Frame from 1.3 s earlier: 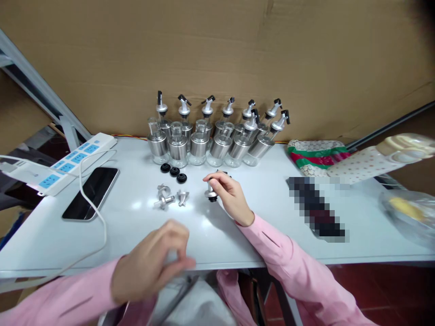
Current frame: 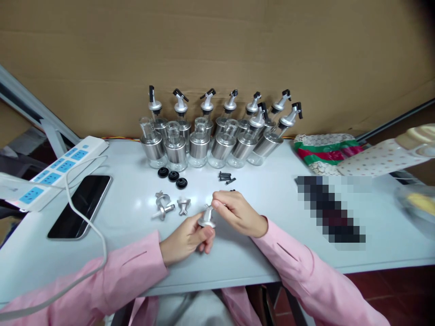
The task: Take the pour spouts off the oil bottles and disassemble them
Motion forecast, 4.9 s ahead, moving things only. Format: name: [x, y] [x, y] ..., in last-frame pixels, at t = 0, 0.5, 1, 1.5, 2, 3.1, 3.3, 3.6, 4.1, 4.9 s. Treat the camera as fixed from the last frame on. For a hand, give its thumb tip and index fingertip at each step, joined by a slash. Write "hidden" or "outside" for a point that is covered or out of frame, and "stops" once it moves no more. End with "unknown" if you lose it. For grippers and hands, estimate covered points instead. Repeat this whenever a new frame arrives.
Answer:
silver spout body: [207, 218] [208, 216] [203, 214] [200, 216] [195, 216] [192, 210] stops
black rubber stopper: [206, 228] [202, 226] [198, 223] [201, 226] hidden hidden hidden hidden hidden [192, 217]
left hand: [214, 225]/[211, 235] [216, 222]/[210, 226] [204, 211]/[204, 228] [205, 220]/[207, 217] [206, 231]/[204, 223] [210, 219]/[203, 222] [210, 218]/[203, 223] [212, 217]/[204, 222] [212, 218]/[203, 223] [212, 223]/[202, 223]
right hand: [211, 201]/[222, 215] [210, 199]/[221, 217] [211, 198]/[216, 210] [234, 182]/[234, 183] [240, 194]/[234, 193] [211, 224]/[205, 218] [210, 222]/[206, 218] [210, 225]/[209, 219] [212, 223]/[213, 221] [208, 215]/[210, 217]

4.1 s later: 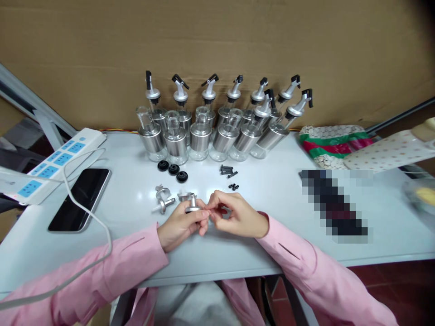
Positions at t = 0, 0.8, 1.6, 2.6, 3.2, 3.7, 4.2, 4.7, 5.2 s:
silver spout body: [193, 204] [193, 203] [191, 199] [202, 216] [205, 208] [207, 197] [211, 199] [210, 195] [203, 199]
black rubber stopper: hidden [193, 212] hidden hidden [200, 214] [203, 202] [204, 202] [205, 202] [205, 208]
left hand: [213, 212]/[204, 217] [213, 218]/[203, 217] [202, 209]/[203, 214] [221, 230]/[217, 214] [219, 218]/[224, 221] [203, 192]/[210, 211] [208, 199]/[214, 208] [213, 207]/[211, 207] [217, 214]/[219, 212]
right hand: [213, 217]/[215, 216] [209, 210]/[211, 212] [212, 208]/[205, 207] [206, 211]/[201, 212] [214, 202]/[206, 202] [216, 196]/[209, 196] [216, 196]/[208, 190] [215, 196]/[208, 188] [208, 216]/[199, 188]

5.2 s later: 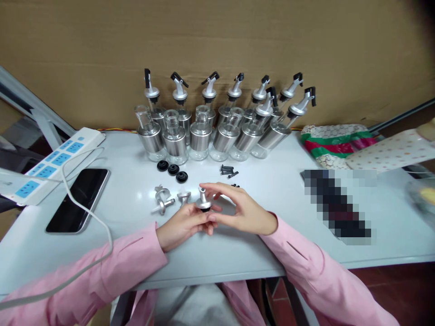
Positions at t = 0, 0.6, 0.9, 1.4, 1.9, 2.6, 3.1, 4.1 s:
silver spout body: [203, 200] [211, 196] [218, 185] [218, 185] [218, 185] [216, 190] [212, 199] [202, 211]
black rubber stopper: [205, 209] [219, 200] [229, 188] [230, 187] [230, 188] [227, 186] [221, 196] [212, 212]
left hand: [217, 215]/[219, 213] [210, 207]/[212, 212] [193, 219]/[185, 222] [105, 191]/[67, 180] [103, 189]/[66, 181] [161, 198]/[150, 174] [210, 207]/[200, 210] [191, 203]/[174, 224]
right hand: [208, 217]/[199, 189] [215, 206]/[212, 192] [222, 193]/[218, 180] [226, 189]/[223, 176] [225, 191]/[224, 175] [224, 189]/[221, 183] [220, 195]/[219, 196] [215, 220]/[207, 211]

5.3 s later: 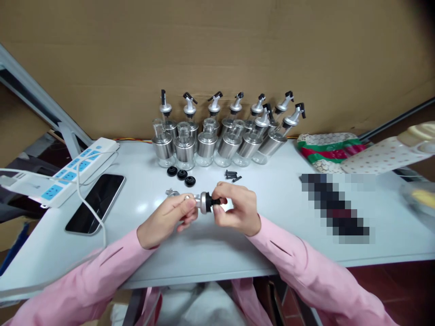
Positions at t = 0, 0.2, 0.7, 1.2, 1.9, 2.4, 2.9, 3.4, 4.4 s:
silver spout body: [201, 203] [188, 187] [181, 198] [185, 205] [190, 215] [186, 208] stops
black rubber stopper: [211, 202] [198, 186] [206, 172] [198, 172] [195, 171] [194, 172] stops
black rubber stopper: [172, 171] [172, 171] [172, 171] [172, 171] [172, 171] [174, 173] [179, 178] stops
black rubber stopper: [181, 175] [181, 175] [181, 175] [181, 175] [181, 175] [181, 175] [182, 187] stops
black rubber stopper: [190, 181] [190, 181] [190, 181] [190, 181] [190, 181] [190, 181] [192, 191] [190, 184] [191, 183]
silver spout body: [177, 207] [177, 207] [177, 207] [171, 223] [177, 221] [181, 219] stops
silver spout body: [194, 201] [194, 201] [194, 201] [194, 201] [199, 216] stops
left hand: [197, 197]/[186, 215] [185, 188]/[180, 201] [176, 193]/[181, 196] [190, 243]/[198, 198] [198, 224]/[200, 214] [175, 180]/[178, 168] [183, 187]/[185, 176] [181, 185]/[180, 180] [178, 187]/[179, 167]
right hand: [214, 202]/[212, 204] [202, 183]/[204, 184] [209, 175]/[207, 170] [203, 184]/[197, 169] [199, 190]/[192, 179] [195, 190]/[191, 172] [200, 194]/[195, 186] [195, 192]/[189, 187] [190, 206]/[192, 174]

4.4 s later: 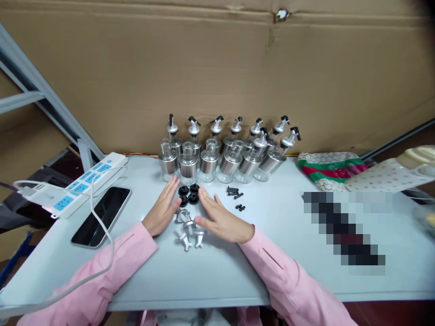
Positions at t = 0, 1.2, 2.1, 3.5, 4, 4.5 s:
glass oil bottle with steel sleeve: [250, 164] [250, 164] [251, 210] [228, 251] [229, 242] [265, 170]
silver pour spout with black lever and stopper: [261, 140] [261, 140] [276, 171] [260, 191] [272, 206] [313, 134]
left hand: [182, 202]/[183, 182] [226, 300]/[245, 289] [218, 248]/[226, 237] [240, 284]/[240, 242] [241, 284]/[240, 230] [227, 238]/[230, 230]
right hand: [192, 222]/[195, 189] [248, 165]/[251, 157] [278, 178]/[261, 172] [275, 201]/[241, 196] [282, 231]/[247, 206] [298, 136]/[298, 136]

